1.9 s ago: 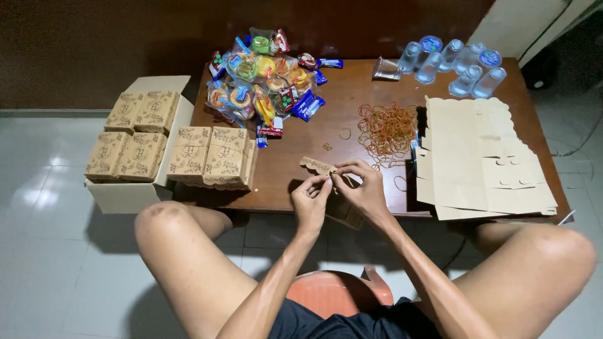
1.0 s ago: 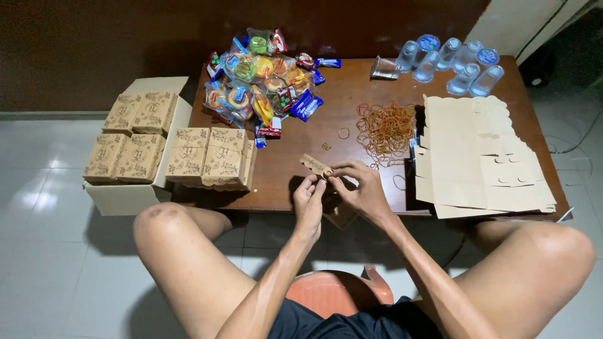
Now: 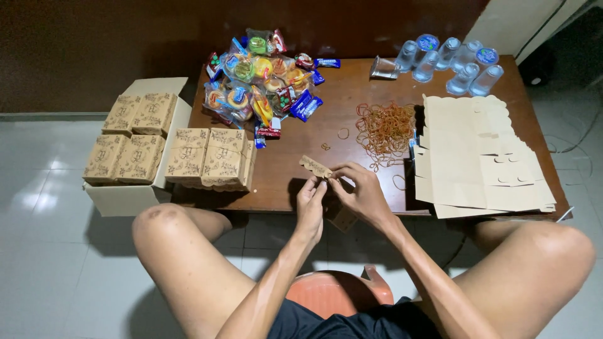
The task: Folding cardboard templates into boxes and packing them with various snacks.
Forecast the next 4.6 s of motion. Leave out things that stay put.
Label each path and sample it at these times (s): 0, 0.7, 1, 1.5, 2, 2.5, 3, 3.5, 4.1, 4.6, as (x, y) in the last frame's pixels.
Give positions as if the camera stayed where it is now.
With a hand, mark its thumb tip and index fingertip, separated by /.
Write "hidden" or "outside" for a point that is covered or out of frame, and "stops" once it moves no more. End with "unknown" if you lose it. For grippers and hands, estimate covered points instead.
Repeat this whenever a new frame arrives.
printed kraft cardboard snack box: (331, 193) (330, 193) (330, 193) (330, 193) (331, 193) (331, 194) (330, 192) (339, 182) (351, 183) (340, 180)
left hand: (325, 180)/(328, 171) (323, 181)/(324, 168) (327, 181)/(326, 168) (327, 183)/(327, 170) (327, 180)/(329, 172) (334, 180)/(333, 173) (333, 179)/(335, 183) (363, 216)/(347, 205) (342, 222)/(349, 215) (323, 211)/(331, 204)
right hand: (330, 181)/(330, 180) (329, 183)/(329, 181) (331, 181)/(330, 179) (328, 183)/(328, 180) (331, 181)/(330, 180) (336, 186)/(329, 179) (335, 192)/(328, 166) (359, 168)/(352, 147) (380, 158)/(372, 145) (366, 171)/(360, 153)

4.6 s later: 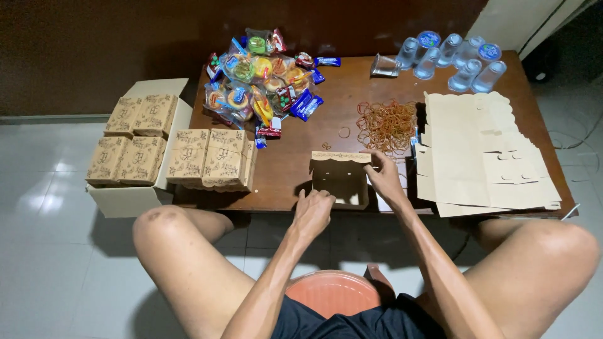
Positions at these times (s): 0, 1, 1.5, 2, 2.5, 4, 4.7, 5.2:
printed kraft cardboard snack box: (340, 179) (343, 173) (343, 168) (344, 161) (344, 165) (344, 165) (344, 165) (338, 161)
sealed clear plastic water cup: (385, 66) (385, 66) (385, 66) (385, 66) (385, 66) (383, 68) (387, 80) (383, 105)
left hand: (324, 211)/(332, 203) (326, 211)/(334, 210) (333, 203)/(333, 201) (348, 197)/(340, 186) (308, 166)/(304, 155) (300, 189)/(299, 169) (299, 189)/(297, 169) (305, 205)/(312, 175)
right hand: (366, 170)/(359, 152) (362, 160)/(366, 156) (360, 141)/(383, 123) (573, 257)/(451, 201) (583, 328)/(476, 276) (384, 85)/(391, 55) (391, 87)/(393, 74) (382, 121)/(386, 106)

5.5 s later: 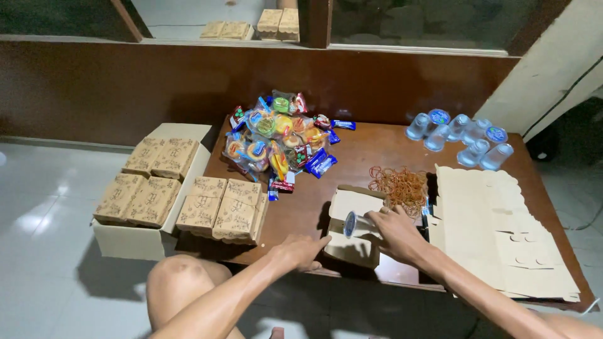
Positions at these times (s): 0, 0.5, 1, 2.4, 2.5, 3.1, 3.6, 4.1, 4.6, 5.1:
sealed clear plastic water cup: (361, 226) (358, 230) (351, 236) (353, 229) (353, 229) (353, 228) (356, 230) (358, 226) stops
left hand: (320, 265)/(327, 237) (329, 271)/(327, 254) (329, 268)/(328, 250) (326, 266)/(324, 249) (326, 266)/(324, 249) (343, 254)/(334, 234) (318, 201)/(316, 196) (323, 171)/(318, 160) (324, 168)/(317, 162) (318, 174)/(316, 165)
right hand: (367, 240)/(368, 223) (363, 239)/(361, 227) (358, 245)/(357, 230) (359, 234)/(362, 222) (360, 234)/(363, 221) (362, 231)/(365, 219) (367, 257)/(366, 235) (389, 290)/(383, 247) (391, 294)/(380, 248) (403, 276)/(378, 253)

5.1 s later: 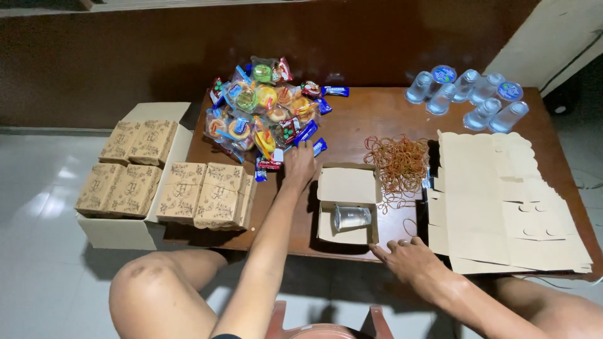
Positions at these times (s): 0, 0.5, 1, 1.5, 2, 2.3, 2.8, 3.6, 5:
blue wrapped snack bar: (318, 147) (317, 138) (328, 212) (337, 231) (342, 228) (339, 228) (338, 230) (337, 238) (337, 238)
left hand: (310, 157)/(307, 147) (303, 151)/(299, 142) (317, 225)/(312, 211) (323, 235)/(324, 222) (322, 225)/(333, 218) (321, 230)/(332, 221) (330, 230)/(334, 218) (308, 160)/(305, 152) (292, 129)/(290, 125)
right hand: (397, 268)/(371, 244) (371, 254)/(372, 233) (348, 261)/(359, 229) (356, 256)/(352, 222) (364, 237)/(365, 225) (366, 239)/(360, 226) (365, 238)/(359, 227) (362, 245)/(359, 225) (359, 241)/(355, 230)

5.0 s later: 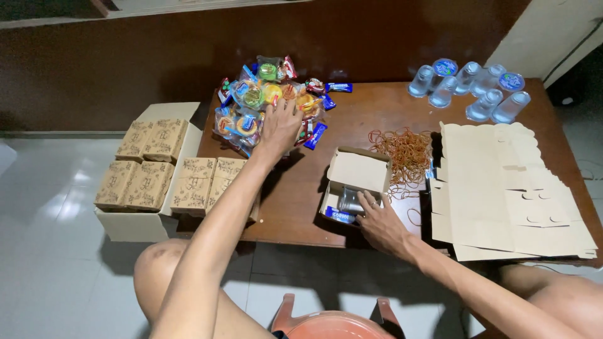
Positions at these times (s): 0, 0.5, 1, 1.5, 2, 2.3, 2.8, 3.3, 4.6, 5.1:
printed kraft cardboard snack box: (356, 187) (356, 191) (352, 193) (353, 193) (353, 193) (352, 193) (352, 193) (351, 195) (354, 204) (351, 210)
dark red snack packet with green dots: (303, 130) (303, 193) (322, 211) (331, 208) (332, 209) (330, 209) (330, 207) (329, 213) (329, 213) hidden
left hand: (298, 122)/(296, 118) (290, 179)/(287, 180) (314, 201)/(310, 202) (322, 196)/(318, 196) (335, 201)/(324, 204) (331, 207)/(325, 201) (331, 219)/(329, 208) (322, 202)/(317, 190) (316, 183)/(321, 176) (330, 194)/(331, 192)
right hand: (365, 230)/(361, 219) (364, 236)/(357, 228) (369, 233)/(367, 225) (364, 237)/(359, 218) (361, 238)/(357, 217) (360, 236)/(358, 216) (353, 238)/(358, 214) (371, 195)/(382, 186) (395, 173)/(386, 184) (378, 192)/(377, 201)

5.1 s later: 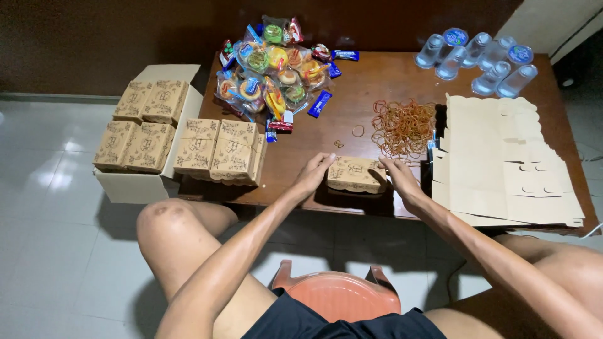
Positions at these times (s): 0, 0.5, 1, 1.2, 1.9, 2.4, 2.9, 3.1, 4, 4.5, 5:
left hand: (336, 156)/(337, 156) (338, 172)/(326, 178) (339, 174)/(327, 183) (338, 174)/(328, 184) (335, 175)/(327, 183) (335, 177)/(326, 183) (335, 174)/(327, 180) (336, 175)/(327, 182) (334, 173)/(331, 182) stops
right hand: (384, 157)/(381, 167) (373, 174)/(385, 181) (375, 180)/(384, 190) (375, 181)/(385, 191) (376, 183)/(382, 192) (376, 183)/(382, 191) (375, 181)/(380, 192) (376, 182)/(380, 194) (378, 181)/(382, 189) stops

